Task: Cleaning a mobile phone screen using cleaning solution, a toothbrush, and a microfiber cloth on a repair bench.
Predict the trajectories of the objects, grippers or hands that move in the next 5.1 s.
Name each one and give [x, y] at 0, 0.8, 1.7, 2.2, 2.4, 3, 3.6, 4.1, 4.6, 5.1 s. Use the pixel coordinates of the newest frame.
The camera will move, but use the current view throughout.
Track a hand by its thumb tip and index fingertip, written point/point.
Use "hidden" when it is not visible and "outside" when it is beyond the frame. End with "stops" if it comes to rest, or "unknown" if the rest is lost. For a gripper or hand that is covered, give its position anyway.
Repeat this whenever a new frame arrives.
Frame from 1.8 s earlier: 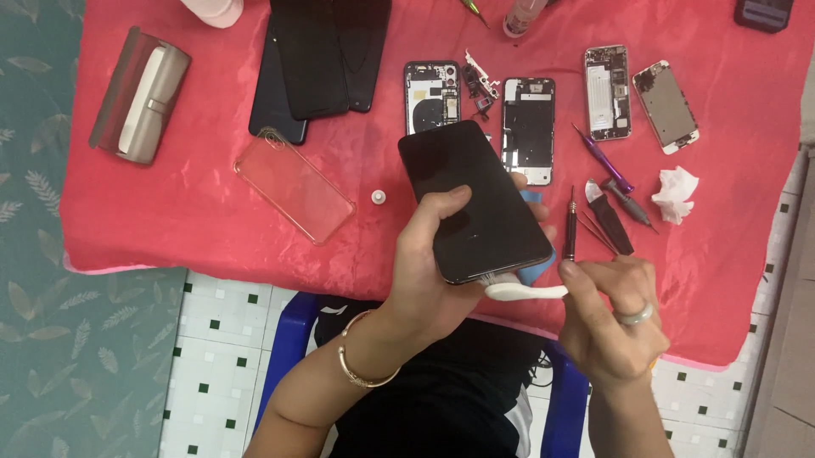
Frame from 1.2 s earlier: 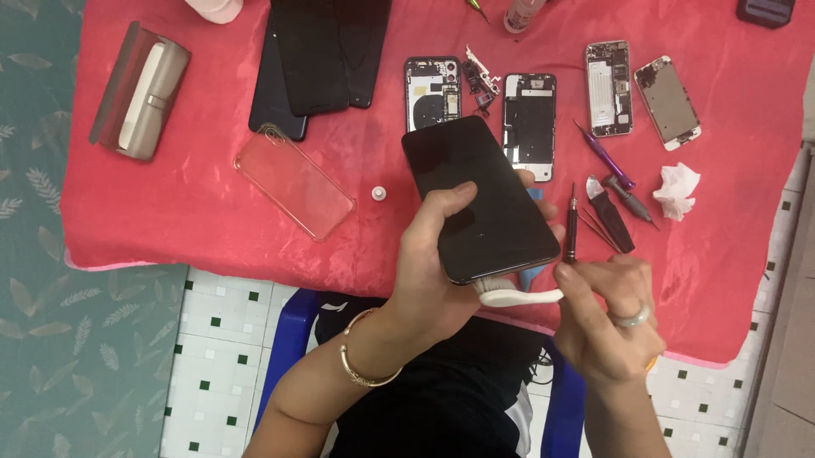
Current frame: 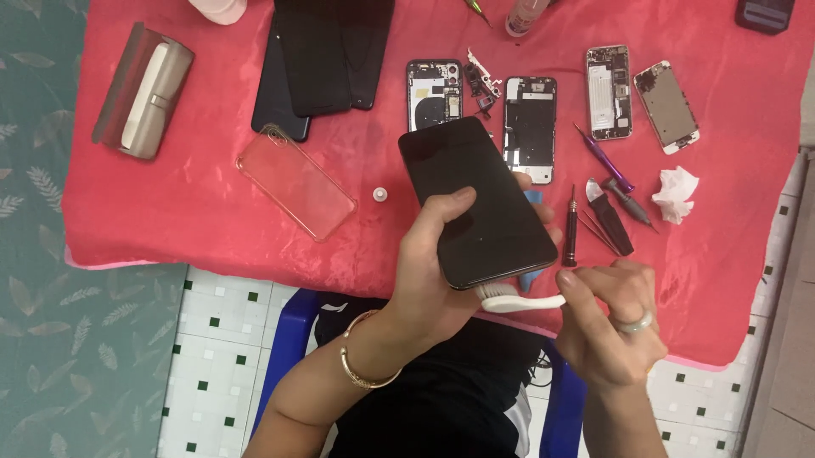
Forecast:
black smartphone with gold rim: [478, 202] [473, 203] [470, 200] [474, 206] [459, 200] [449, 191] [477, 202] [462, 203] [450, 208] [450, 223]
white toothbrush: [539, 303] [538, 302] [572, 294] [557, 299] [564, 289] [514, 314] [499, 310] [466, 300] [454, 278] [459, 268]
left hand: [471, 185]/[527, 187] [468, 187]/[521, 186] [456, 184]/[512, 183] [464, 192]/[515, 179] [458, 196]/[511, 176] [411, 191]/[502, 164] [429, 200]/[516, 217] [422, 198]/[490, 233] [414, 200]/[482, 221] [428, 232]/[478, 242]
right hand: [591, 276]/[563, 278] [584, 276]/[561, 277] [596, 281]/[589, 272] [577, 284]/[572, 277] [583, 295]/[586, 271] [549, 308]/[540, 296] [531, 301]/[523, 294] [506, 287]/[493, 278] [508, 257]/[482, 258] [503, 250]/[486, 241]

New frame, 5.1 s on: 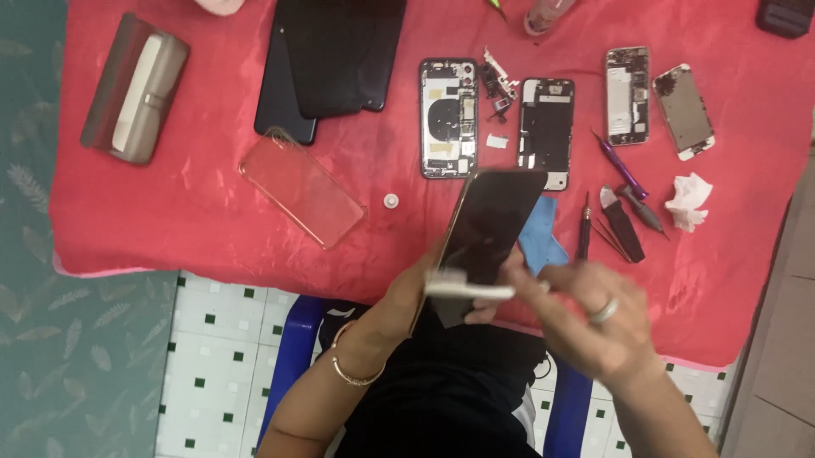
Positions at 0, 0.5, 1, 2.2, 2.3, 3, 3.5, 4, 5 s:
black smartphone with gold rim: [479, 247] [469, 274] [468, 277] [493, 304] [490, 305] [478, 304] [474, 302] [488, 303] [490, 307]
white toothbrush: [486, 293] [497, 277] [511, 264] [605, 268] [605, 273] [581, 274] [571, 271] [563, 283] [569, 287]
left hand: [457, 258]/[507, 265] [423, 257]/[505, 299] [418, 255]/[513, 269] [455, 286]/[538, 297] [455, 287]/[537, 292] [444, 276]/[522, 290] [441, 278]/[519, 292] [457, 284]/[536, 285] [460, 305]/[530, 292]
right hand: [533, 273]/[516, 266] [550, 264]/[532, 260] [564, 263]/[556, 249] [641, 275]/[638, 254] [643, 276]/[640, 258] [633, 264]/[617, 253] [619, 263]/[606, 253] [600, 270]/[595, 267] [610, 278]/[598, 270]

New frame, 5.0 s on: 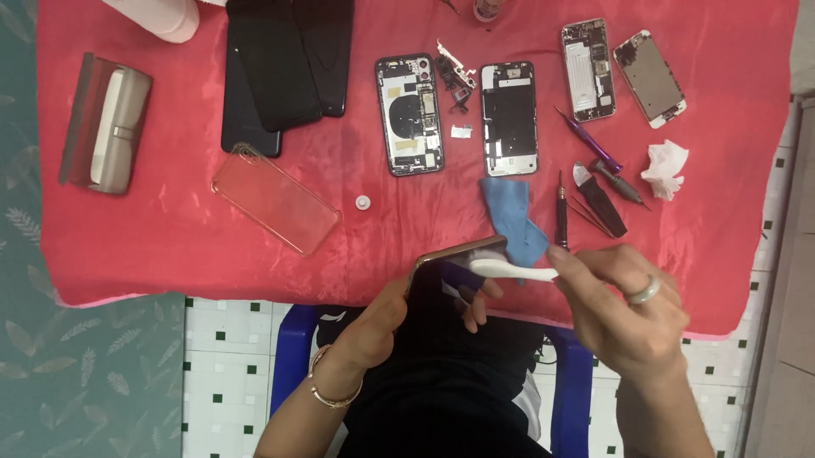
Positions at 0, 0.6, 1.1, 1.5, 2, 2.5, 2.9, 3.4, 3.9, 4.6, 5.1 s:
black smartphone with gold rim: [441, 303] [444, 306] [454, 293] [456, 286] [449, 287] [457, 282] stops
white toothbrush: [528, 274] [528, 288] [551, 263] [511, 262] [503, 270] [491, 280] [495, 272] [498, 268] [495, 265] [490, 277] [485, 277]
left hand: [401, 304]/[487, 283] [403, 298]/[496, 289] [407, 278]/[511, 281] [407, 285]/[489, 278] [408, 300]/[454, 288] [422, 309]/[495, 256] [420, 310]/[500, 264] [428, 307]/[494, 248] [428, 300]/[502, 247] [428, 314]/[504, 258] [427, 308]/[503, 256]
right hand: [568, 261]/[553, 254] [565, 264]/[554, 266] [575, 290]/[577, 262] [541, 298]/[541, 269] [522, 294]/[529, 268] [516, 305]/[521, 285] [519, 297]/[523, 279] [522, 292]/[529, 272] [529, 286]/[525, 266] [512, 289]/[515, 279] [511, 295]/[512, 279]

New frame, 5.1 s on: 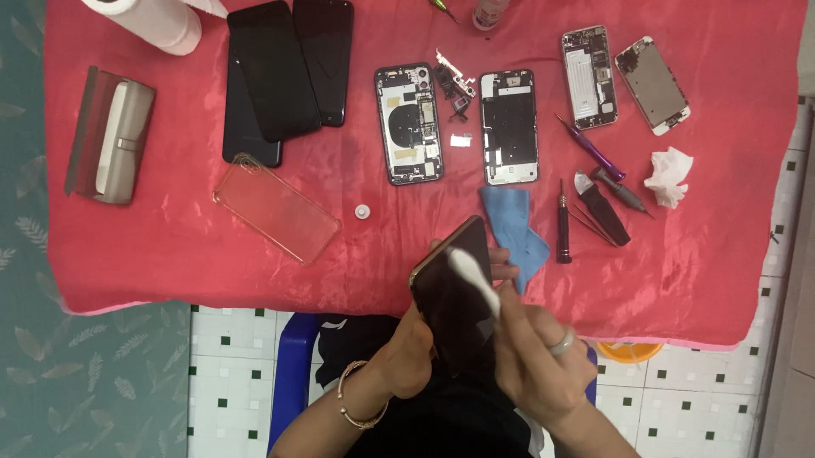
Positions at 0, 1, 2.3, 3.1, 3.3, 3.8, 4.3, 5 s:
black smartphone with gold rim: [455, 296] [454, 297] [439, 377] [440, 378] [448, 379] [438, 368] [440, 365] [453, 290]
white toothbrush: [484, 288] [481, 289] [578, 285] [546, 294] [535, 296] [542, 292] [539, 288] [640, 217]
left hand: [420, 323]/[500, 269] [416, 326]/[499, 270] [378, 359]/[508, 363] [381, 373]/[503, 357] [393, 372]/[509, 353] [380, 361]/[501, 345] [385, 357]/[504, 344] [373, 273]/[549, 257]
right hand: [510, 305]/[511, 290] [512, 309]/[510, 289] [633, 259]/[603, 266] [615, 268]/[579, 278] [601, 267]/[568, 281] [607, 262]/[575, 274] [596, 260]/[571, 270] [651, 250]/[656, 212]

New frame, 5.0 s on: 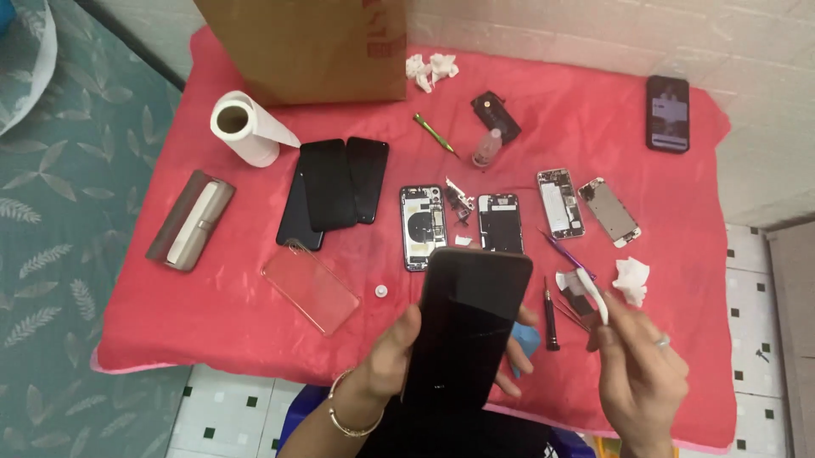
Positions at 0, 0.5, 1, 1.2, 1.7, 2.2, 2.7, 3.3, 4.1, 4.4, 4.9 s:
black smartphone with gold rim: [463, 331] [475, 387] [474, 391] [477, 383] [479, 391] [483, 397] [480, 390] [465, 393] [458, 398] [457, 395] [458, 387]
white toothbrush: [597, 299] [616, 314] [610, 310] [608, 304] [609, 306] [609, 338] [554, 377] [552, 382] [533, 380] [532, 376] [543, 370]
left hand: [414, 308]/[530, 317] [419, 362]/[546, 347] [413, 361]/[481, 351] [420, 351]/[480, 365] [422, 358]/[480, 364] [436, 372]/[513, 315] [451, 393]/[521, 339] [438, 388]/[518, 347] [429, 384]/[501, 351] [428, 381]/[501, 347] [427, 373]/[499, 341]
right hand: [609, 325]/[607, 295] [617, 338]/[619, 310] [610, 333]/[610, 307] [609, 331]/[604, 303] [607, 333]/[607, 306] [609, 350]/[628, 340] [599, 363]/[581, 367] [597, 368]/[581, 366] [579, 367]/[562, 362] [575, 366]/[560, 357] [588, 365]/[570, 357]

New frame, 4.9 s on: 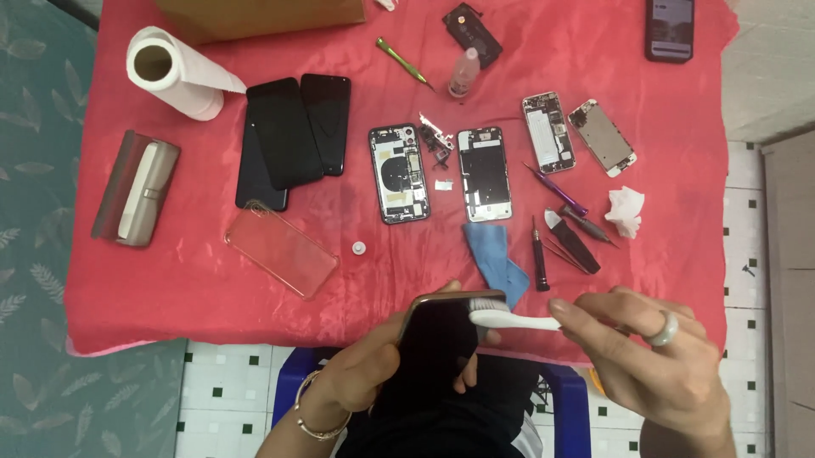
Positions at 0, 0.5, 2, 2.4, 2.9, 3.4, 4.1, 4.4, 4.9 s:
white toothbrush: [531, 323] [519, 334] [528, 323] [518, 328] [523, 322] [524, 330] [514, 349] [516, 351] [515, 342]
left hand: [393, 351]/[481, 297] [409, 349]/[488, 319] [407, 351]/[495, 337] [411, 350]/[495, 318] [408, 345]/[488, 302] [407, 339]/[479, 290] [405, 356]/[496, 323] [403, 364]/[466, 365] [412, 345]/[478, 314]
right hand: [581, 313]/[560, 307] [568, 321]/[551, 315] [568, 307]/[554, 306] [564, 310]/[546, 310] [567, 308]/[547, 306] [564, 311]/[553, 311] [558, 328]/[544, 325] [556, 328]/[543, 322] [554, 328]/[541, 311]

